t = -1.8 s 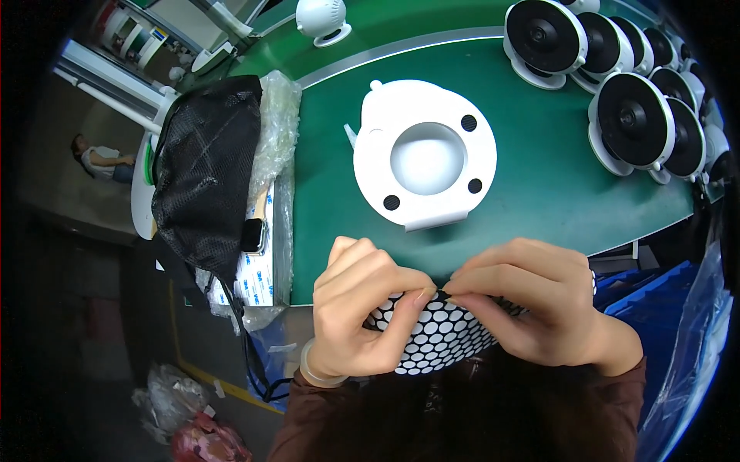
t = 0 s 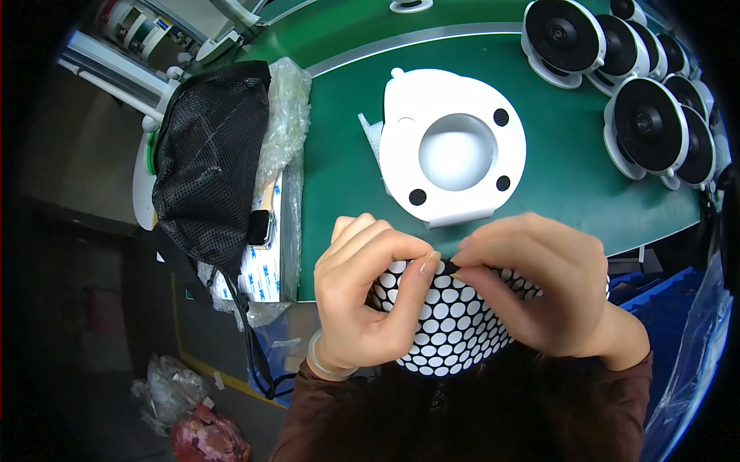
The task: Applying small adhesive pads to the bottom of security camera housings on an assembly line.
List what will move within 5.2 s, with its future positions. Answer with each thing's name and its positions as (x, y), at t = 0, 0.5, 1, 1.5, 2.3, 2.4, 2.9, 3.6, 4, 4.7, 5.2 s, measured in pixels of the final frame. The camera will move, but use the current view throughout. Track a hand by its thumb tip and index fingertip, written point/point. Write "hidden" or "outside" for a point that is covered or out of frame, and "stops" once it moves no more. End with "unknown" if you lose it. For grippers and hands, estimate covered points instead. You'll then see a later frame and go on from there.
white camera housing with black face: (451, 147) (451, 147) (448, 146) (471, 92) (380, 13) (387, 12) outside stops
white camera housing with black face: hidden hidden hidden (200, 56) (200, 56) (200, 56) (200, 56) (342, 20) (424, 114) (430, 110) (430, 110)
black pad sheet with white dots: (457, 318) (471, 294) (476, 291) (470, 294) (447, 290) (445, 290) (412, 273) (441, 279) (475, 302) (486, 312) (503, 311)
white foam ring holder: (371, 136) (371, 136) (371, 136) (371, 136) (371, 136) (371, 136) (371, 136) (407, 121) (461, 168) stops
small round black adhesive pad: (450, 267) (442, 139) (411, 129) (404, 14) hidden hidden hidden hidden hidden hidden hidden
left hand: (424, 261)/(422, 261) (415, 240)/(415, 235) (429, 240)/(427, 235) (386, 244)/(386, 241) (387, 260)/(386, 255) (389, 260)/(387, 253) (379, 261)/(374, 256) (410, 249)/(403, 252) (458, 259)/(454, 257) (449, 261)/(449, 260) (475, 279)/(479, 275)
right hand: (477, 270)/(477, 261) (475, 130)/(476, 121) (425, 117)/(433, 109) (390, 0)/(425, 27) (418, 29)/(400, 33) (424, 27)/(410, 31) (263, 70)/(231, 40) outside/(351, 7) (422, 65)/(449, 76) (508, 264)/(492, 243) (515, 282)/(522, 276)

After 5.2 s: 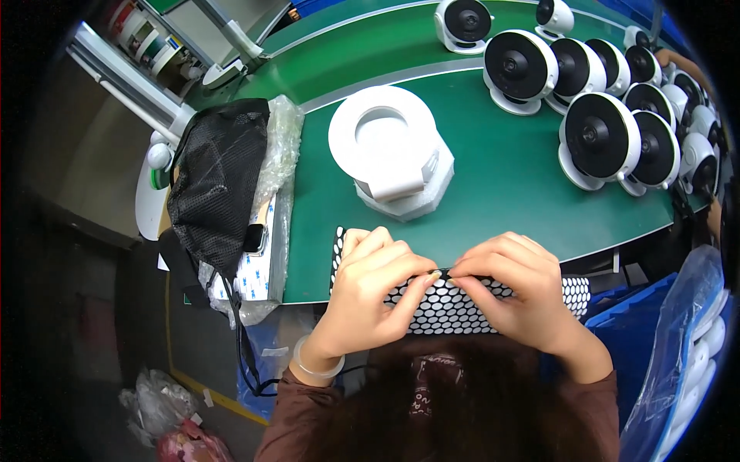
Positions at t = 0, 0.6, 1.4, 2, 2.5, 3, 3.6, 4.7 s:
black pad sheet with white dots: (451, 305) (436, 287) (424, 237) (432, 268) (439, 295) (435, 298) (430, 293) (418, 273)
small round black adhesive pad: hidden hidden hidden hidden hidden (426, 263) hidden (368, 188)
left hand: (427, 279)/(429, 274) (415, 260)/(415, 259) (377, 230)/(378, 224) (394, 265)/(396, 252) (410, 267)/(415, 265) (410, 264)/(412, 265) (403, 255)/(403, 256) (369, 253)/(374, 250)
right hand: (461, 280)/(464, 273) (453, 263)/(450, 251) (428, 175)/(434, 145) (442, 251)/(447, 235) (453, 270)/(450, 256) (453, 269)/(447, 259) (455, 254)/(446, 244) (421, 206)/(411, 174)

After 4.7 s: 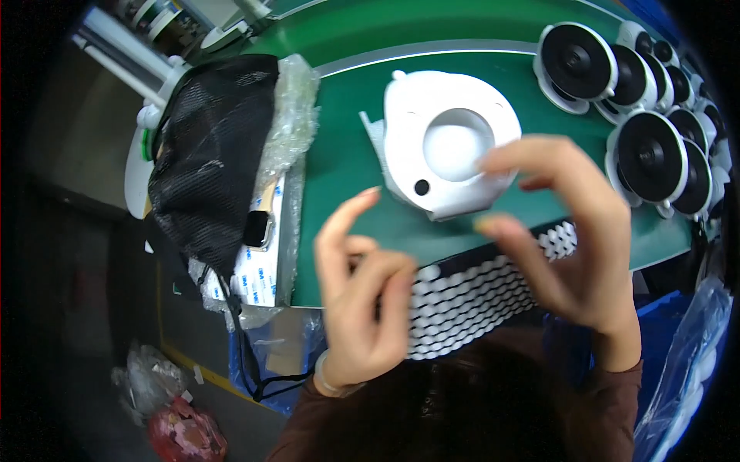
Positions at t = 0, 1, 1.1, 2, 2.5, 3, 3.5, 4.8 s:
black pad sheet with white dots: (468, 295) (486, 315) (485, 318) (480, 323) (484, 319) (481, 281) (472, 264) (476, 321)
small round black adhesive pad: hidden hidden hidden hidden (479, 278) (524, 212) (494, 173) (498, 166)
left hand: (408, 265)/(415, 262) (461, 275)/(466, 277) (459, 275)/(466, 279) (453, 270)/(454, 278) (454, 268)/(454, 279) (423, 247)/(421, 252) (430, 229)/(424, 233) (446, 280)/(454, 277)
right hand: (489, 218)/(488, 177) (511, 288)/(514, 280) (510, 291)/(511, 282) (502, 288)/(505, 280) (498, 282)/(499, 269) (534, 217)/(536, 208) (509, 169)/(509, 168) (501, 291)/(503, 280)

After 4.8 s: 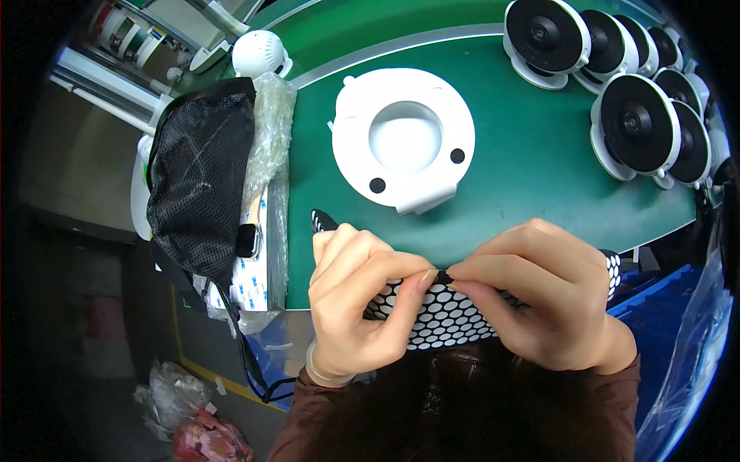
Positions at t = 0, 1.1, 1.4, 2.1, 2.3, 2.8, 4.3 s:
black pad sheet with white dots: (449, 314) (444, 306) (446, 310) (431, 277) (428, 278) (434, 290) (449, 261)
small round black adhesive pad: hidden hidden (439, 263) (421, 236) hidden hidden (443, 102)
left hand: (420, 274)/(423, 270) (419, 262)/(418, 264) (419, 260)/(417, 259) (393, 252)/(396, 245) (395, 254)/(395, 246) (404, 263)/(407, 252) (408, 241)/(375, 217)
right hand: (475, 282)/(468, 271) (467, 270)/(463, 263) (467, 264)/(463, 256) (451, 257)/(443, 239) (451, 266)/(446, 242) (447, 254)/(446, 230) (469, 49)/(461, 39)

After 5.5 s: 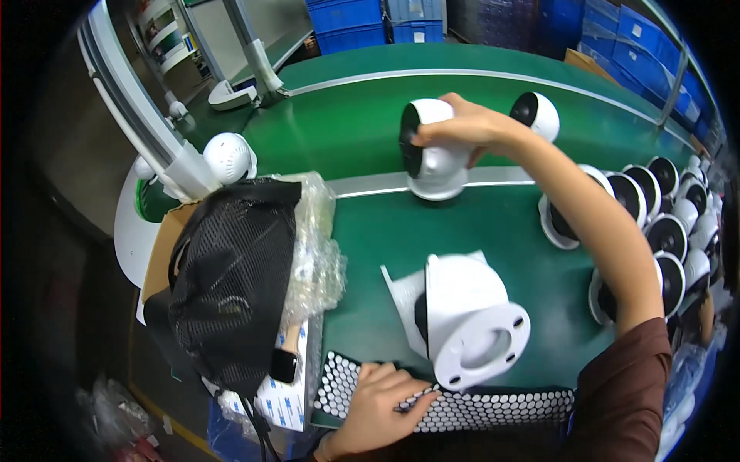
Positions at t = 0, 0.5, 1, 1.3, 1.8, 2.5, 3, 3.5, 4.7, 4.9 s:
white camera housing with black face: (472, 320) (472, 320) (472, 320) (472, 320) (472, 320) (474, 314) (476, 317) (474, 318) (398, 121) (346, 97)
white camera housing with black face: (434, 148) (531, 204) stops
black pad sheet with white dots: (457, 409) (470, 406) (476, 434) (481, 428) (476, 430) (476, 406) (478, 404) (476, 402) (437, 384) (447, 387)
small round black adhesive pad: (454, 379) (454, 379) (454, 379) (454, 379) (454, 379) (454, 379) (454, 379) (454, 379) (362, 133) hidden
small round black adhesive pad: (510, 357) (510, 357) (510, 357) (510, 357) (510, 357) hidden hidden hidden (417, 156) hidden
small round black adhesive pad: (518, 321) (518, 321) (518, 321) (518, 321) (518, 321) (518, 321) (518, 321) (518, 321) (442, 118) hidden
small round black adhesive pad: hidden hidden hidden (488, 403) (487, 398) (460, 328) (464, 332) (460, 332) (383, 92) hidden
left hand: (432, 397)/(429, 387) (444, 403)/(440, 397) (466, 410)/(465, 408) (473, 405)/(474, 404) (457, 396)/(457, 393) (463, 384)/(460, 377) (459, 384)/(457, 375) (457, 382)/(452, 376) (405, 392)/(403, 384) (414, 394)/(415, 385)
right hand: (418, 142)/(446, 112) (565, 238)/(576, 203) (496, 407)/(500, 404) (501, 402)/(508, 400) (504, 395)/(508, 396) (483, 322)/(485, 318) (485, 327)/(488, 323) (484, 321)/(490, 314) (393, 106)/(399, 88) (368, 123)/(370, 115)

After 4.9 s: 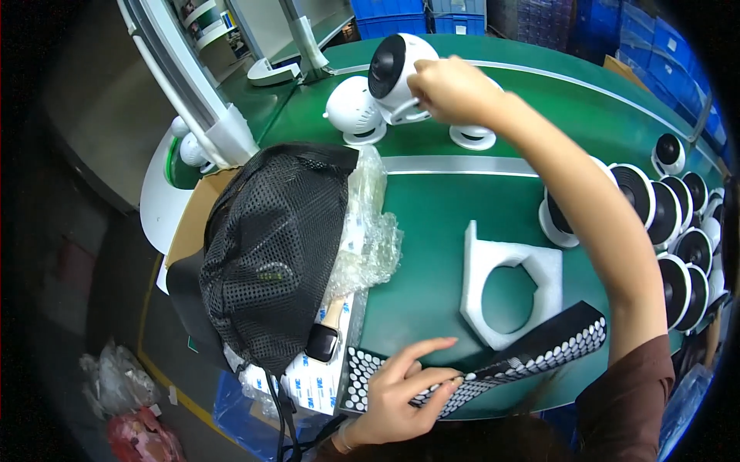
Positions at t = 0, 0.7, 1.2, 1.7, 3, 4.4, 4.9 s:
white camera housing with black face: (401, 75) (483, 110) (483, 110) (483, 110) (483, 110) hidden hidden
white camera housing with black face: (476, 127) (476, 127) (532, 111) (536, 289) (499, 298) stops
black pad sheet with white dots: (486, 374) (480, 381) (483, 383) (524, 392) (495, 404) (512, 434) (498, 436)
left hand: (451, 381)/(453, 370) (441, 393)/(455, 379) (442, 394)/(453, 383) (509, 388)/(508, 382) (474, 378)/(475, 371) (494, 408)/(499, 412) (483, 403)/(485, 405)
right hand: (422, 103)/(424, 95) (463, 120)/(461, 118) (517, 91)/(541, 77) (498, 197)/(511, 216) (536, 459)/outside (533, 404)/(540, 404) (524, 399)/(527, 398)

